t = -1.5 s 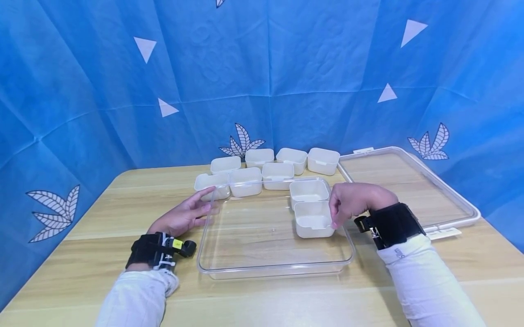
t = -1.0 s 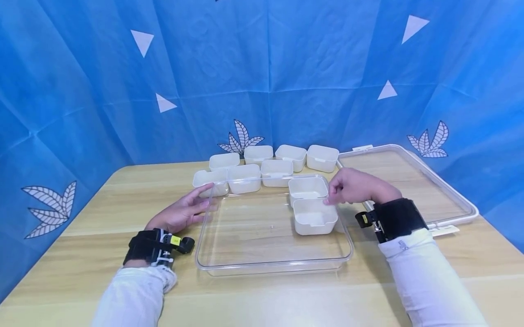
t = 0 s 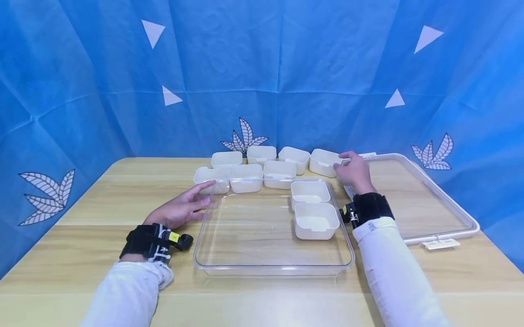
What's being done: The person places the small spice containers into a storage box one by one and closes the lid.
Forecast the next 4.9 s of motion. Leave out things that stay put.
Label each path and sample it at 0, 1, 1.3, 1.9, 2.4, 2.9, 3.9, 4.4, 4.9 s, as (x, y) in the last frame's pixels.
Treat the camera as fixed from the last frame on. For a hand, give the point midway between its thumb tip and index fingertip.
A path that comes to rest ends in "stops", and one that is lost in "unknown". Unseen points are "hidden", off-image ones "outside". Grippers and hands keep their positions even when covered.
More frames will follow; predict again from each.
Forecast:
right hand: (333, 161) (332, 172) stops

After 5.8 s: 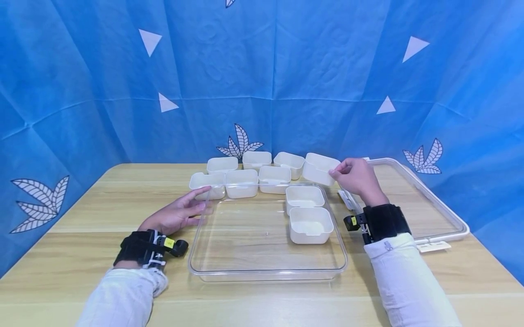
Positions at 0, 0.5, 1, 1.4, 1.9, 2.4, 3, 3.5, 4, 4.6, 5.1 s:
small white spice container: (320, 169) (320, 171) (322, 172) (319, 173) (319, 172) (320, 175) (318, 180) (318, 183) (316, 188) (316, 195) (315, 199)
right hand: (329, 174) (329, 176) (331, 179) (329, 179) (328, 179) (329, 183) (328, 188) (328, 190) (328, 194) (329, 200) (330, 205)

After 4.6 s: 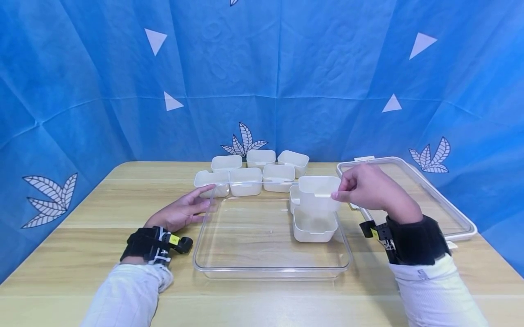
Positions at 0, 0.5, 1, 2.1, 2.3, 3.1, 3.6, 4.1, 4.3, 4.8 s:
small white spice container: (319, 193) (318, 198) (319, 207) (319, 230) (318, 236) (314, 244) (312, 248) (312, 249) (319, 251) (322, 250)
right hand: (333, 198) (334, 204) (334, 210) (335, 227) (332, 231) (331, 245) (330, 250) (330, 248) (329, 245) (325, 240)

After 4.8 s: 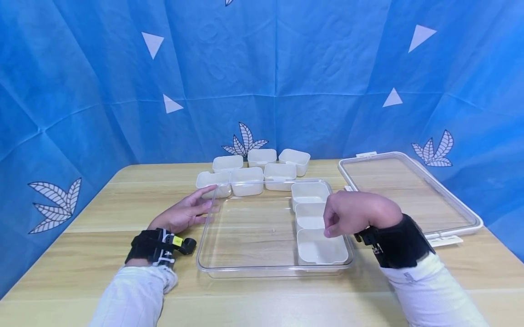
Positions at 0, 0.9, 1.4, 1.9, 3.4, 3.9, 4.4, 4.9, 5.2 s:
small white spice container: (213, 183) (213, 183) (213, 183) (213, 183) (186, 184) (191, 183) (189, 182) stops
left hand: (208, 194) (208, 194) (207, 193) (205, 191) (165, 186) (181, 191) (179, 192) (177, 192) (175, 191)
right hand: (326, 238) (318, 216) (324, 184) (325, 189) (325, 190) (325, 190) (318, 192) (324, 192) (323, 192)

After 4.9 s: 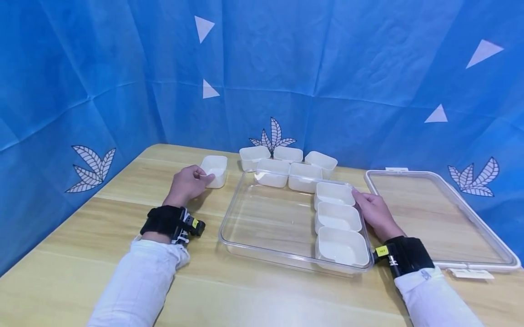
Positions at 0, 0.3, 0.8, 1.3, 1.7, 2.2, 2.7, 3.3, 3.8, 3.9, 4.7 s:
small white spice container: (214, 171) (212, 171) (213, 166) (217, 160) (220, 159) (223, 156) (229, 155) (249, 161) (256, 168) (257, 169) (265, 181)
left hand: (202, 178) (201, 176) (201, 171) (204, 165) (207, 161) (212, 161) (217, 159) (232, 166) (238, 171) (239, 173) (246, 186)

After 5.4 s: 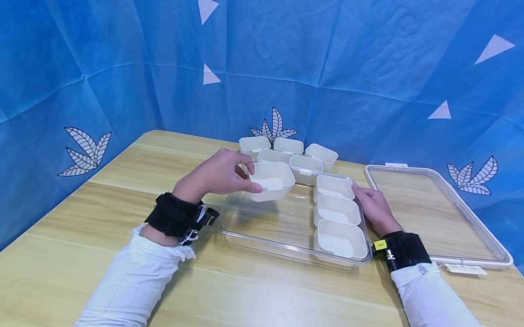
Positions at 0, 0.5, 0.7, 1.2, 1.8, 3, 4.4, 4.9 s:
small white spice container: (271, 181) (272, 185) (272, 188) (273, 196) (275, 204) (279, 212) (289, 227) (290, 229)
left hand: (250, 185) (251, 190) (251, 192) (250, 200) (252, 206) (258, 214) (263, 228) (264, 232)

